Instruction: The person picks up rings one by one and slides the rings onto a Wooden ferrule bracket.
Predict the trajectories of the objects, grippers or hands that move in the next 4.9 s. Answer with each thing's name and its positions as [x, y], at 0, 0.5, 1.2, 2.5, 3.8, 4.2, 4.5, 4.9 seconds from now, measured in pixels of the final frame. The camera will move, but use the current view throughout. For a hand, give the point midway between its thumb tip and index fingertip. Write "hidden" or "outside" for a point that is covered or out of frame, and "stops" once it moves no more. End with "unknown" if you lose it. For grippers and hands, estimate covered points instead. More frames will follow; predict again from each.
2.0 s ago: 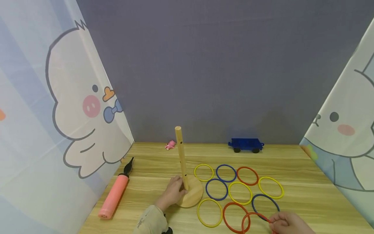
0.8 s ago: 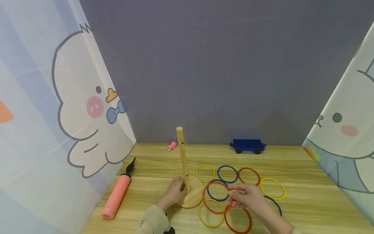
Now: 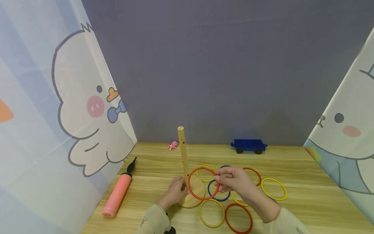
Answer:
red plastic ring: [203, 183] [196, 172] [191, 166] [195, 153] [237, 202] [245, 202] [238, 192] [263, 224]
right hand: [215, 178] [208, 167] [203, 159] [208, 148] [247, 192] [255, 190] [251, 182] [278, 215]

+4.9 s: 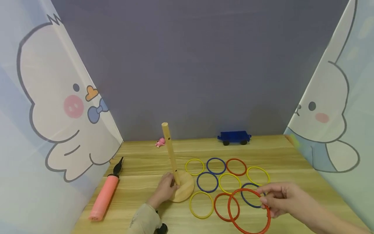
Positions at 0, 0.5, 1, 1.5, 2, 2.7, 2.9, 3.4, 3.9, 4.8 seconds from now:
red plastic ring: [249, 211] outside [272, 202] [230, 173] [203, 152] [181, 139] [176, 139] [173, 134] [175, 148] [182, 176]
right hand: [262, 202] outside [284, 191] [243, 164] [215, 146] [194, 134] [189, 134] [187, 134] [186, 148] [192, 177]

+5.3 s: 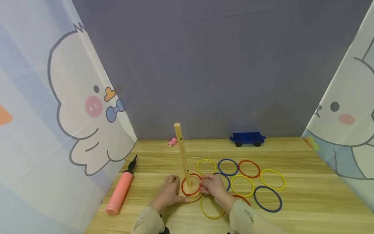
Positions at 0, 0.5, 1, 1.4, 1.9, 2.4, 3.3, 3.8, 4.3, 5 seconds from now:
red plastic ring: [238, 209] [238, 209] [238, 209] [238, 209] [238, 209] [238, 209] [240, 209] [241, 212] [231, 203] [209, 175]
right hand: [200, 184] [200, 187] [204, 183] [208, 176] [211, 170] [217, 174] [254, 209] [254, 211] [241, 199] [220, 169]

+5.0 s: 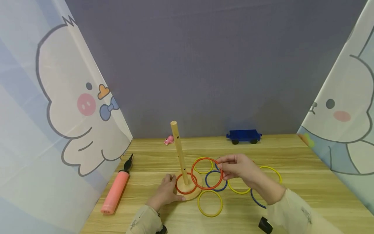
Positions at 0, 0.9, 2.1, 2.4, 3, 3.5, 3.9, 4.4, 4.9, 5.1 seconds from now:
red plastic ring: [207, 174] [186, 148] [180, 132] [182, 139] [188, 157] [189, 173] [188, 178] [188, 182] stops
right hand: [218, 168] [199, 143] [193, 131] [194, 138] [198, 157] [198, 174] [197, 180] [198, 182] [221, 178] [226, 181]

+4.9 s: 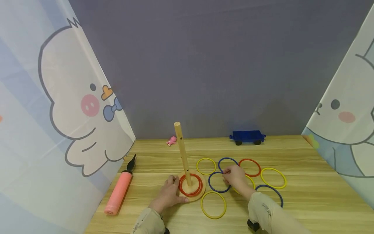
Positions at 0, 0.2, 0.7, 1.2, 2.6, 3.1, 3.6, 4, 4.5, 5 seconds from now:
blue plastic ring: [220, 182] [220, 182] [221, 185] [220, 180] [198, 145] [184, 139] [183, 134] [185, 139] [188, 152] [192, 168]
right hand: [224, 180] [229, 182] [233, 184] [230, 179] [211, 141] [199, 136] [197, 132] [198, 137] [199, 152] [201, 168]

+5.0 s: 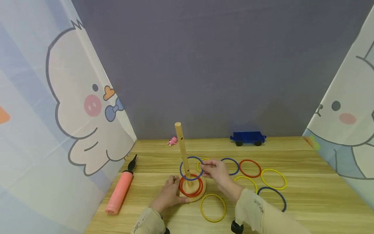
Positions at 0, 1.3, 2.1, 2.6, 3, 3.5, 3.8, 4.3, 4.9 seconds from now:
blue plastic ring: [192, 168] [195, 182] stops
yellow plastic ring: [207, 166] [207, 166] [215, 177] [218, 185] [218, 187] [220, 184] [219, 177] [211, 169] [199, 157]
right hand: [201, 168] [213, 179] [227, 184] [228, 186] [229, 186] [231, 184] [229, 176] [222, 165] [212, 151]

